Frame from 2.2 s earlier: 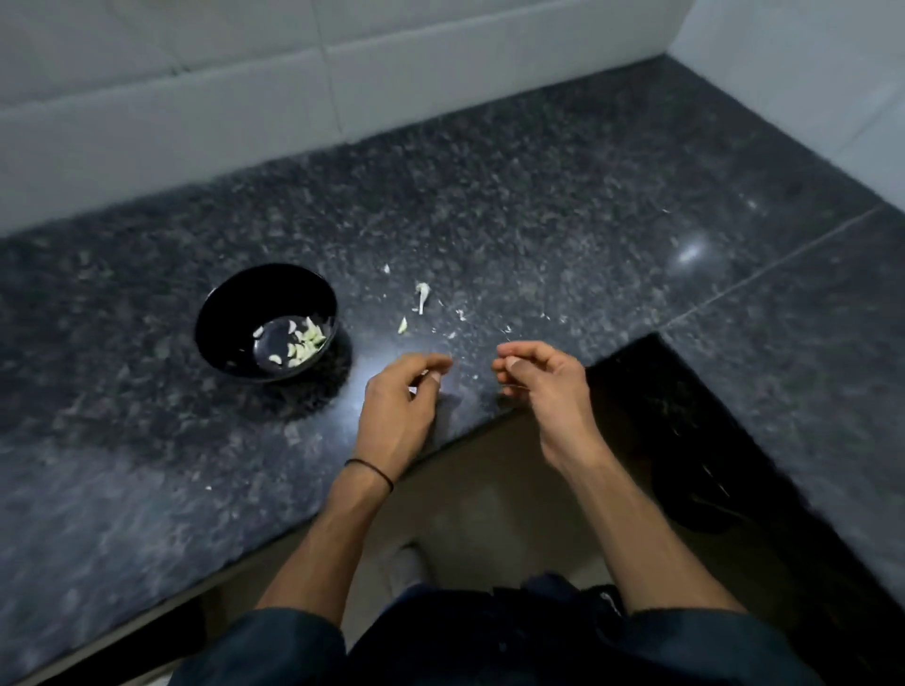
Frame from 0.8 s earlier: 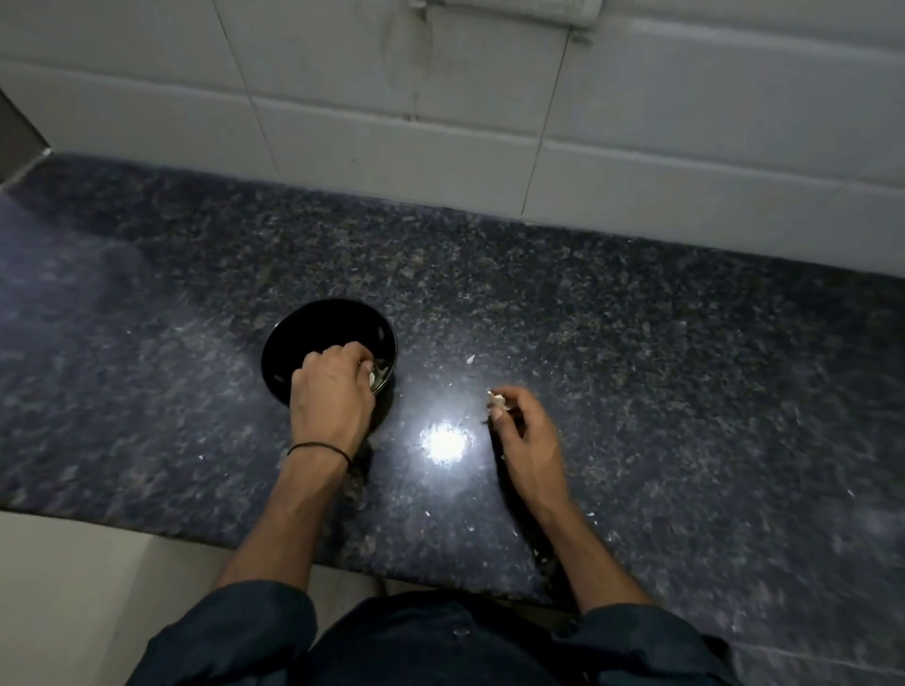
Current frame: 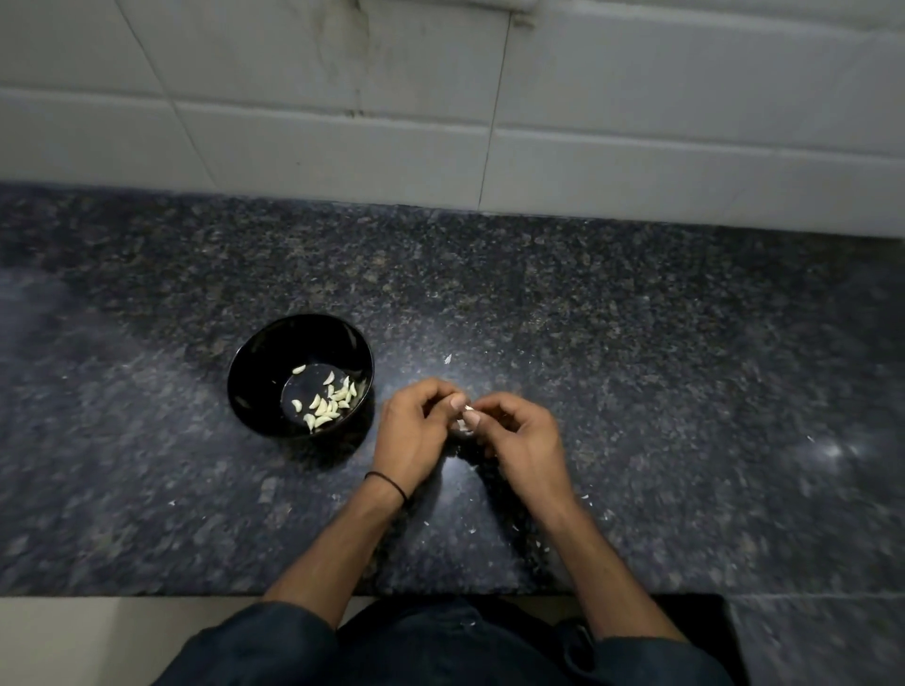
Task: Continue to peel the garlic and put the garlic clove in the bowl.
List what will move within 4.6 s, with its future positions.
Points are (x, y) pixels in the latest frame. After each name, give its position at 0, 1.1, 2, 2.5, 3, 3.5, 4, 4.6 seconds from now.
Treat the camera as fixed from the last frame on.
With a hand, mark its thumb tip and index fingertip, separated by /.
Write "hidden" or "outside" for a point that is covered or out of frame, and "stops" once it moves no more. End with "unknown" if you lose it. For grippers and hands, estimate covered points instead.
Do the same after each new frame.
garlic stalk with root base: (462, 423) (455, 402) stops
small thin garlic clove: hidden (491, 408) (478, 428) (479, 428) (480, 425) (481, 433) (482, 432) (484, 440)
left hand: (458, 399)/(466, 405) (468, 395)/(475, 383) (472, 425)/(470, 431) (466, 435)/(474, 425) (473, 428)/(481, 436) (471, 430)/(479, 449) (470, 434)/(480, 451) (484, 438)/(471, 457)
right hand: (469, 413)/(465, 412) (498, 410)/(488, 415) (489, 433)/(474, 430) (492, 429)/(478, 426) (489, 420)/(485, 426) (489, 430)/(480, 420) (491, 437)/(477, 427) (492, 437)/(487, 443)

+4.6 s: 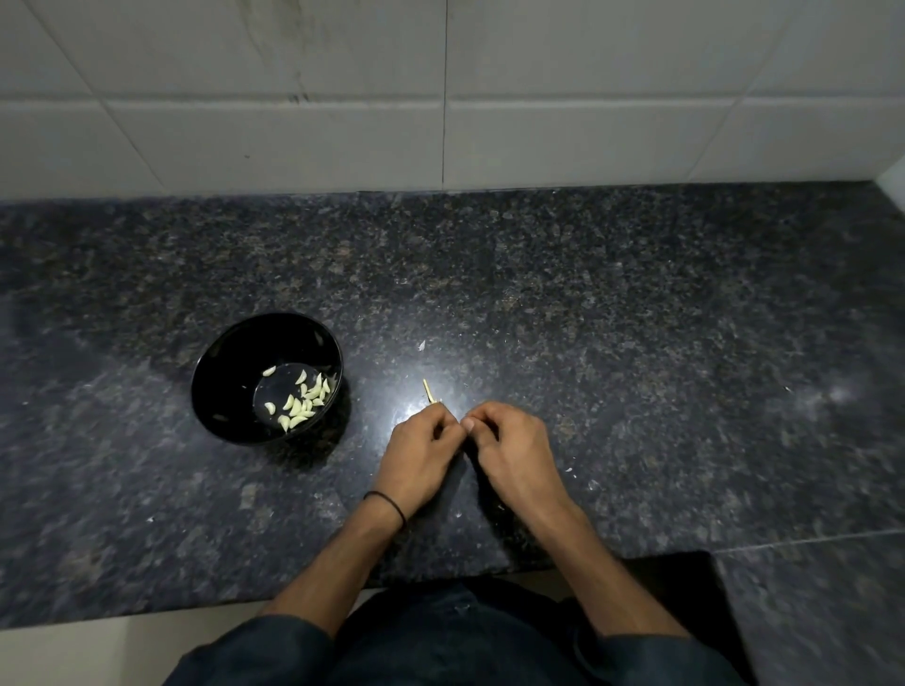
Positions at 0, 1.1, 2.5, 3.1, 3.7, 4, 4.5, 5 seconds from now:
small thin garlic clove: (462, 424) (461, 427) (443, 413) (455, 416) (449, 409) (450, 410) stops
left hand: (462, 422)/(450, 443) (455, 426)/(460, 423) (428, 404)/(443, 401) (441, 416)/(458, 411) (430, 408)/(449, 403) (438, 406)/(450, 401) (448, 415)/(455, 415) (447, 410)/(453, 406)
right hand: (470, 420)/(466, 427) (472, 429)/(458, 433) (470, 419)/(461, 427) (465, 416)/(456, 419) (475, 412)/(456, 416) (464, 417)/(452, 416) (467, 412)/(460, 417) (456, 417)/(438, 417)

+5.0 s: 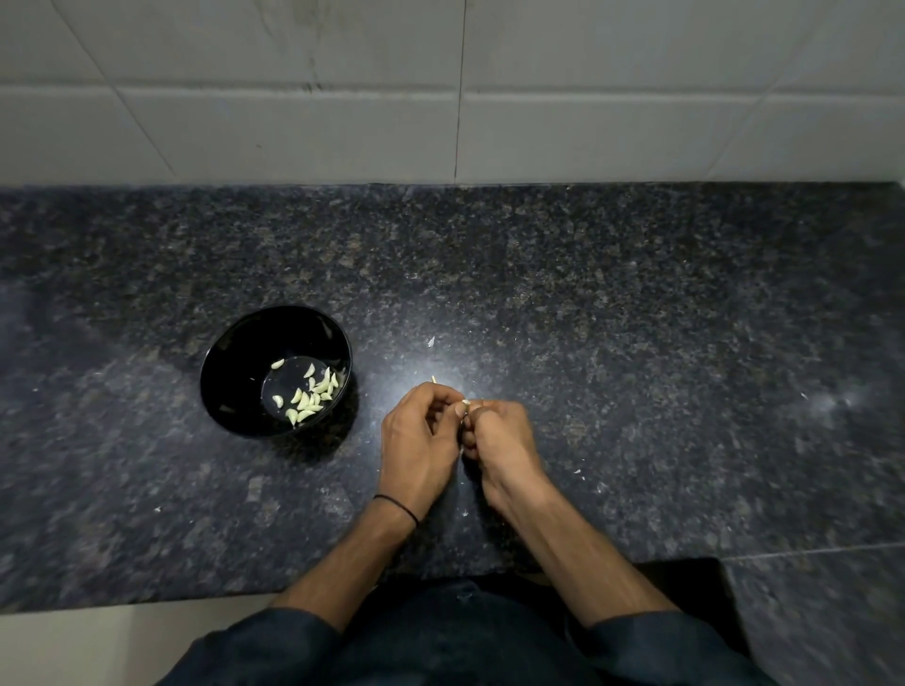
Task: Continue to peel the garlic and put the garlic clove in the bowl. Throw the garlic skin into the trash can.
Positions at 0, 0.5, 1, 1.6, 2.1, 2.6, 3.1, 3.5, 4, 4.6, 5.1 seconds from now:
small thin garlic clove: (465, 405) (459, 400) (461, 404) (458, 408) (465, 413) (469, 418) (470, 421) (431, 415) (383, 434) (376, 438) (376, 438)
pinch of garlic skin: hidden hidden hidden hidden hidden hidden hidden (476, 425) (480, 442) (486, 464) (512, 488)
left hand: (455, 409)/(462, 404) (449, 397)/(460, 406) (452, 401)/(452, 419) (448, 403)/(455, 424) (453, 403)/(449, 424) (460, 414)/(459, 427) (476, 424)/(473, 425) (426, 414)/(428, 424) (376, 437)/(376, 434) (363, 459)/(362, 437) (380, 506)/(374, 484)
right hand: (464, 416)/(447, 415) (472, 401)/(462, 407) (475, 396)/(474, 402) (472, 403)/(465, 409) (480, 404)/(475, 409) (490, 403)/(483, 411) (483, 413)/(477, 424) (486, 410)/(481, 417) (464, 476)/(446, 450) (511, 488)/(491, 475) (436, 474)/(423, 467)

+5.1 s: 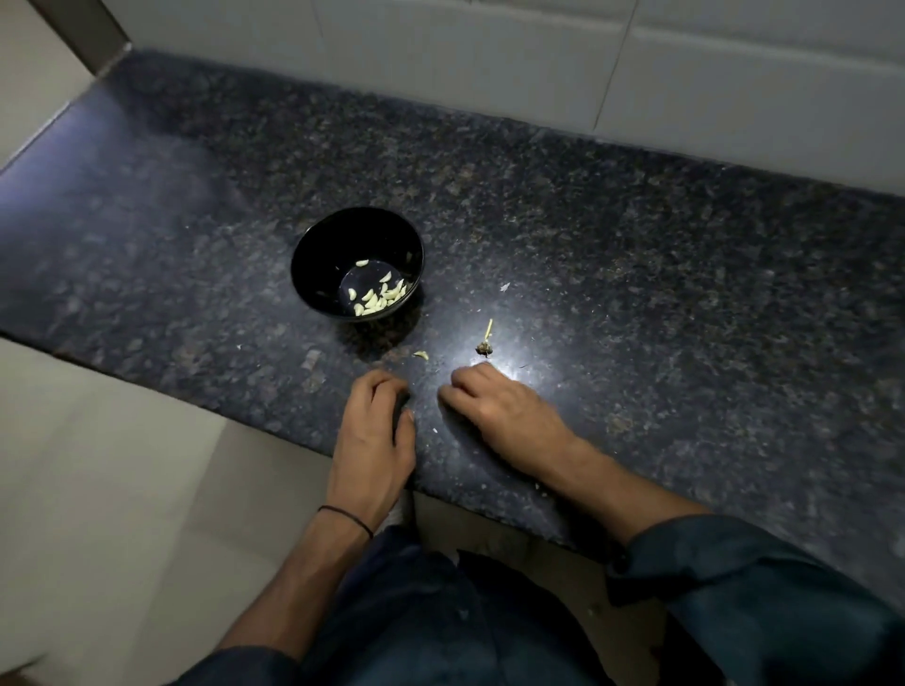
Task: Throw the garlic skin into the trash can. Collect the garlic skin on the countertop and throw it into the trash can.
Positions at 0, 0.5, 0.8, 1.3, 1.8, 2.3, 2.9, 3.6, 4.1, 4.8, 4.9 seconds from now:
pinch of garlic skin: (530, 448) (548, 482) (542, 479) (582, 474) outside outside outside outside hidden hidden hidden
left hand: (403, 412)/(404, 391) (451, 428)/(458, 416) (466, 442)/(476, 430) (470, 444)/(481, 438) outside outside outside outside outside outside (433, 631)/(447, 654)
right hand: (461, 406)/(454, 396) (574, 490)/(547, 467) (565, 479)/(548, 464) (582, 482)/(587, 473) outside outside outside outside outside outside outside

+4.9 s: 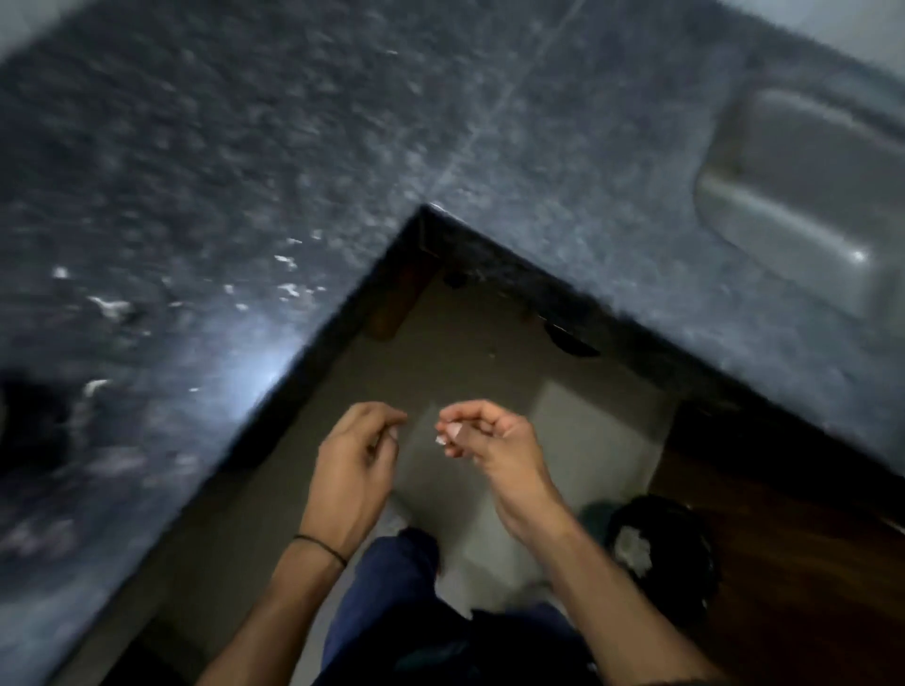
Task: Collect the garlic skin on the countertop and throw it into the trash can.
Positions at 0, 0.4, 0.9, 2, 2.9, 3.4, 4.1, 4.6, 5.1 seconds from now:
garlic stalk with root base: (110, 307) (110, 307) (110, 307) (110, 307) (67, 323) (165, 409) (307, 399) (297, 402) (290, 411)
small thin garlic clove: (95, 386) (95, 386) hidden outside hidden hidden hidden hidden hidden
garlic skin scraps: (291, 276) (291, 276) (291, 276) (291, 276) (291, 276) (291, 276) (291, 276) (291, 276) (290, 417)
left hand: (388, 433)/(408, 424) (169, 339)/(189, 325) (120, 377)/(100, 364) outside (62, 372)/(97, 355) (154, 388)/(169, 352) (180, 418)/(297, 365) (163, 436)/(288, 373) (153, 445)/(277, 377)
right hand: (445, 432)/(440, 420) (232, 287)/(216, 279) (157, 283)/(127, 277) (144, 285)/(127, 290) (76, 328)/(83, 323) (164, 253)/(166, 266) (212, 287)/(211, 323) (161, 232)/(179, 288) (72, 195)/(98, 269)

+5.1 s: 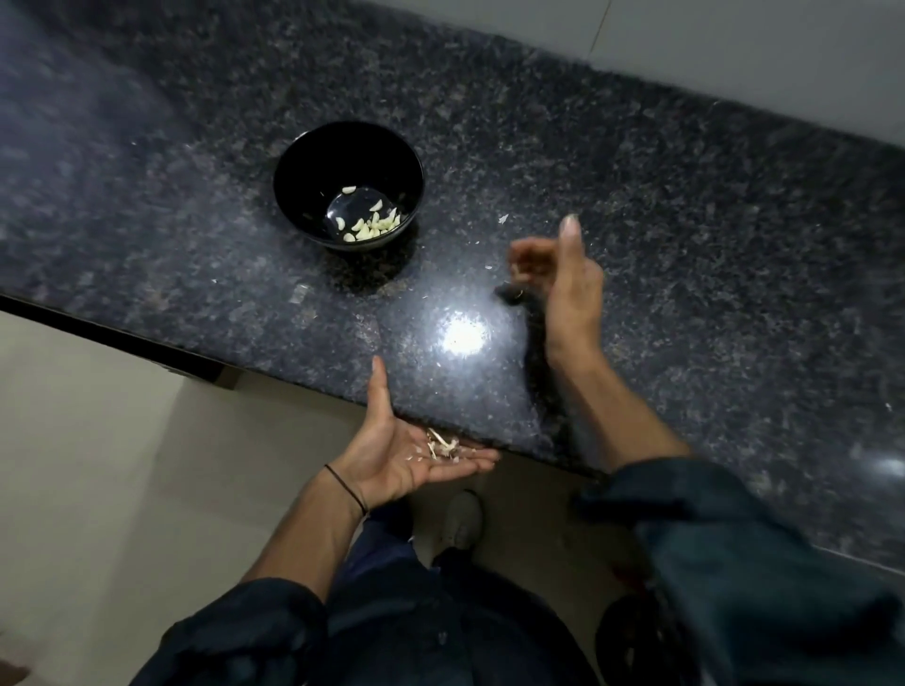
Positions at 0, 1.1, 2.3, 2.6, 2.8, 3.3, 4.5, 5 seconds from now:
garlic stalk with root base: (441, 444) (442, 443) (440, 440) (432, 450) (441, 443) (440, 446) (442, 458) (442, 553)
garlic skin scraps: (436, 454) (435, 449) (431, 455) (424, 463) (434, 460) (440, 466) (422, 456) (419, 552)
left hand: (383, 358)/(468, 412) (380, 354)/(470, 398) (382, 359)/(469, 401) (425, 377)/(455, 432) (447, 399)/(474, 423) (419, 374)/(469, 428) (450, 447)/(474, 461) (458, 555)/(476, 581)
right hand: (570, 226)/(514, 256) (470, 185)/(457, 195) (473, 355)/(423, 392) (438, 399)/(405, 437) (570, 354)/(514, 382) (466, 409)/(426, 426) (563, 412)/(516, 410) (549, 639)/(526, 612)

